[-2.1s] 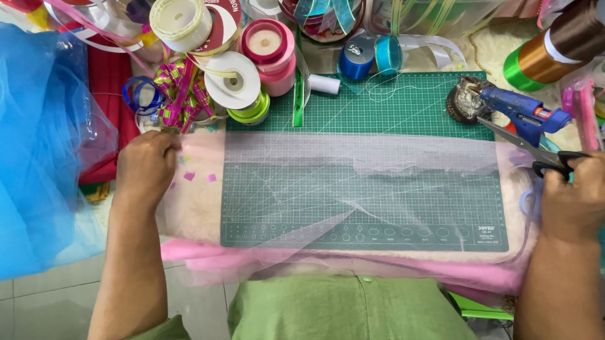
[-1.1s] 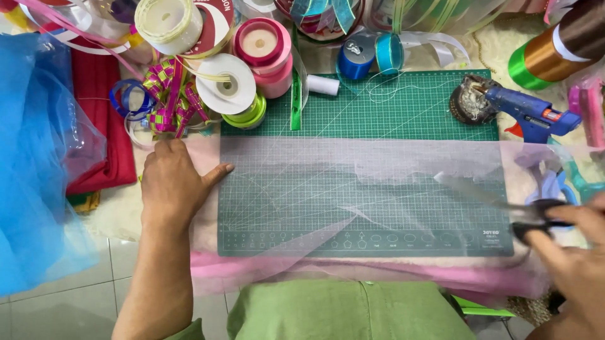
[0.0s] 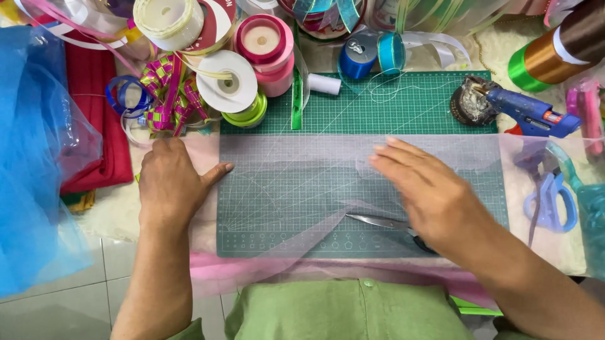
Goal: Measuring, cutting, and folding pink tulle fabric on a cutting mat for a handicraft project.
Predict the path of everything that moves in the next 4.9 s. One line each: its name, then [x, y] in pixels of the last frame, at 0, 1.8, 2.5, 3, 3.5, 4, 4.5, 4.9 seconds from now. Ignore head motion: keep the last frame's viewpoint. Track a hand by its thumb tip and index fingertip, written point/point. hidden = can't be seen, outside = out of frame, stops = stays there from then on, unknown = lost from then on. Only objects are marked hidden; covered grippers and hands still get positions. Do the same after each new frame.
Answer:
sheer pink tulle fabric: [350, 196] [362, 196] [358, 181] [365, 187] [369, 192] [392, 187] [396, 189] [397, 190]
dark brown ribbon roll: [586, 32] hidden [173, 156] [183, 152] stops
left hand: [230, 164]/[179, 151] [225, 160]/[174, 147] [166, 182]/[148, 128] [154, 176]/[149, 130] [279, 159]/[283, 130] [469, 132]/[443, 134] [499, 148]/[470, 150] [502, 155]/[493, 147]

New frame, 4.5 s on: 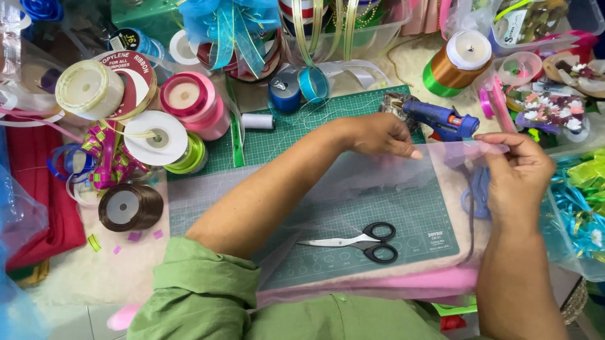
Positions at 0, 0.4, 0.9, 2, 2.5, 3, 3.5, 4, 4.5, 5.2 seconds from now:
sheer pink tulle fabric: [345, 206] [346, 207] [348, 211] [319, 193] [308, 194] [306, 191] [265, 214] [302, 200] [339, 220] [353, 217]
black-handled scissors: [357, 241] [357, 241] [357, 241] [357, 241] [357, 241] [357, 241] [357, 241] [357, 241] [359, 239] [564, 231]
copper ribbon roll with white top: [461, 60] [461, 60] [461, 60] [461, 60] [462, 58] [431, 65] [245, 176] [253, 180] stops
left hand: [420, 156]/[401, 160] [428, 161]/[418, 154] [482, 145]/[440, 143] [459, 154]/[452, 152] [455, 158]/[456, 163] [456, 159]/[458, 161] [481, 121]/[483, 118] [452, 151]/[456, 147] [475, 160]/[460, 158] [471, 153]/[465, 157]
right hand: [482, 143]/[486, 137] [495, 135]/[496, 133] [511, 136]/[509, 132] [502, 65]/[522, 42] [442, 64]/[486, 23] [418, 87]/[442, 18] [254, 202]/[229, 152] [338, 191]/[326, 146] [383, 248]/[382, 235] [572, 280]/[599, 244]

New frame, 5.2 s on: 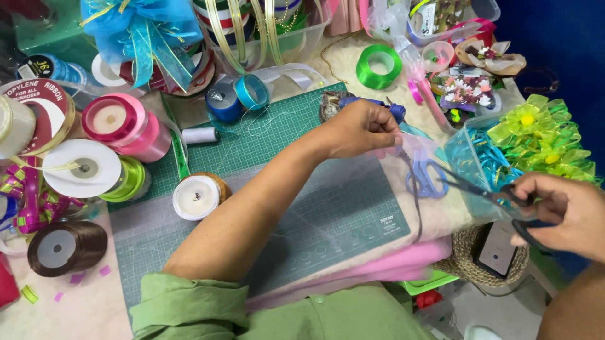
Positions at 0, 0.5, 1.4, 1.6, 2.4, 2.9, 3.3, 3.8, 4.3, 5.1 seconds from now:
black-handled scissors: [492, 198] [508, 159] [492, 147] [491, 146] [480, 142] [476, 140] [478, 141] [468, 140] [469, 139] [481, 139]
left hand: [401, 141]/[397, 145] [402, 140]/[400, 144] [403, 144]/[400, 147] [403, 146]/[400, 147] [403, 147]/[402, 149] [404, 147]/[400, 149] [403, 149]/[404, 145] stops
right hand: [506, 240]/[521, 205] [531, 188]/[567, 152] [528, 169]/[554, 134] [530, 167]/[551, 135] [518, 161]/[541, 125] [512, 158]/[534, 123] [520, 161]/[541, 123] [509, 160]/[531, 122] [512, 155]/[533, 125] [517, 162]/[543, 123]

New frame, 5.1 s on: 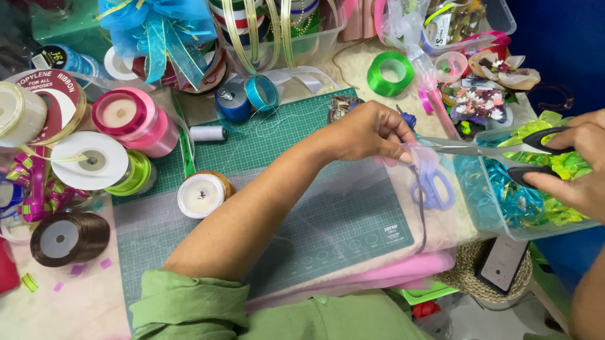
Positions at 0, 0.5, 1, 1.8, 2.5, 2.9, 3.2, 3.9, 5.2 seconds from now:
black-handled scissors: [492, 152] [487, 153] [473, 157] [467, 153] [452, 140] [445, 139] [443, 139] [431, 142] [421, 147]
left hand: [410, 160]/[413, 150] [412, 161]/[415, 151] [410, 161]/[414, 148] [420, 163]/[427, 147] [428, 156]/[435, 138] [428, 157]/[436, 136] [429, 157]/[437, 137] [431, 156]/[440, 134] [437, 160]/[445, 140]
right hand: [527, 177]/[556, 139] [519, 180]/[549, 145] [508, 182]/[537, 148] [500, 174]/[527, 140] [485, 159]/[509, 120] [475, 160]/[499, 120] [475, 157]/[500, 125] [463, 159]/[481, 130] [448, 159]/[463, 138]

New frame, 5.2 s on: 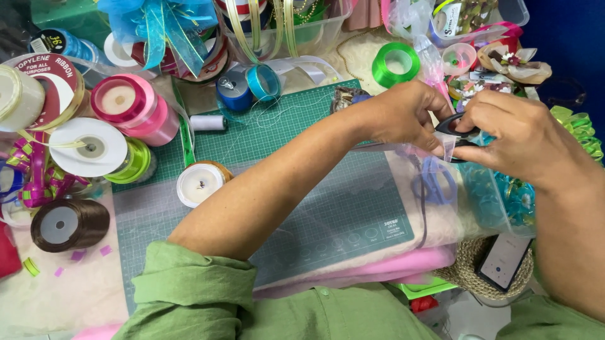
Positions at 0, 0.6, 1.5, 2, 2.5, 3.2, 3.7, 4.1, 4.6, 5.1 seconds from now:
sheer pink tulle fabric: [312, 212] [310, 212] [305, 215] [302, 216] [302, 216] [301, 216] [299, 218] stops
black-handled scissors: [425, 142] [422, 141] [415, 142] [411, 141] [407, 141] [402, 141] [397, 141] [396, 142] [393, 143] [389, 142]
left hand: [441, 156]/[450, 135] [375, 147]/[378, 107] [345, 157]/[353, 121] [344, 158]/[353, 119] [344, 157]/[352, 117] [344, 160]/[353, 117] [345, 161]/[354, 117] [320, 160]/[329, 118] stops
right hand: [453, 155]/[469, 134] [456, 157]/[469, 132] [449, 154]/[462, 128] [443, 155]/[456, 129] [437, 156]/[452, 129] [433, 156]/[448, 133] [426, 155]/[444, 132] [430, 153]/[445, 132] [428, 152]/[441, 134] [419, 148]/[433, 133]

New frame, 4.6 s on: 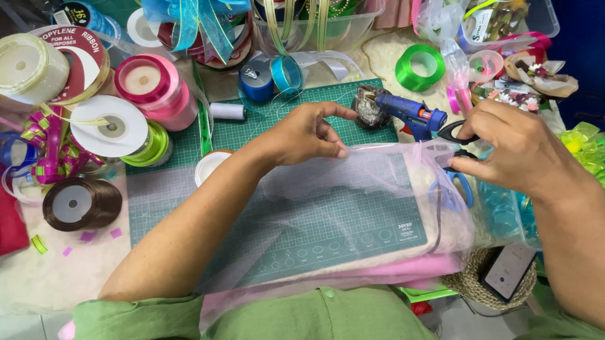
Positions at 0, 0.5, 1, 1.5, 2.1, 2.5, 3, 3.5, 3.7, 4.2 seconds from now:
black-handled scissors: [416, 145] [413, 143] [411, 142] [408, 144] [404, 144] [399, 144] [399, 144] [390, 144] stops
left hand: [346, 156]/[356, 117] [345, 157]/[356, 116] [346, 156]/[356, 116] [333, 153]/[342, 115] [334, 155]/[344, 115] [336, 157]/[345, 115] [337, 158]/[348, 116] [340, 159]/[352, 117] [340, 158]/[353, 117] [346, 160]/[362, 122]
right hand: [452, 157]/[468, 140] [443, 152]/[461, 138] [439, 155]/[459, 137] [441, 156]/[461, 138] [437, 152]/[454, 135] [429, 153]/[449, 137] [430, 152]/[447, 136] [419, 155]/[439, 137] [422, 158]/[443, 140] [421, 151]/[438, 137]

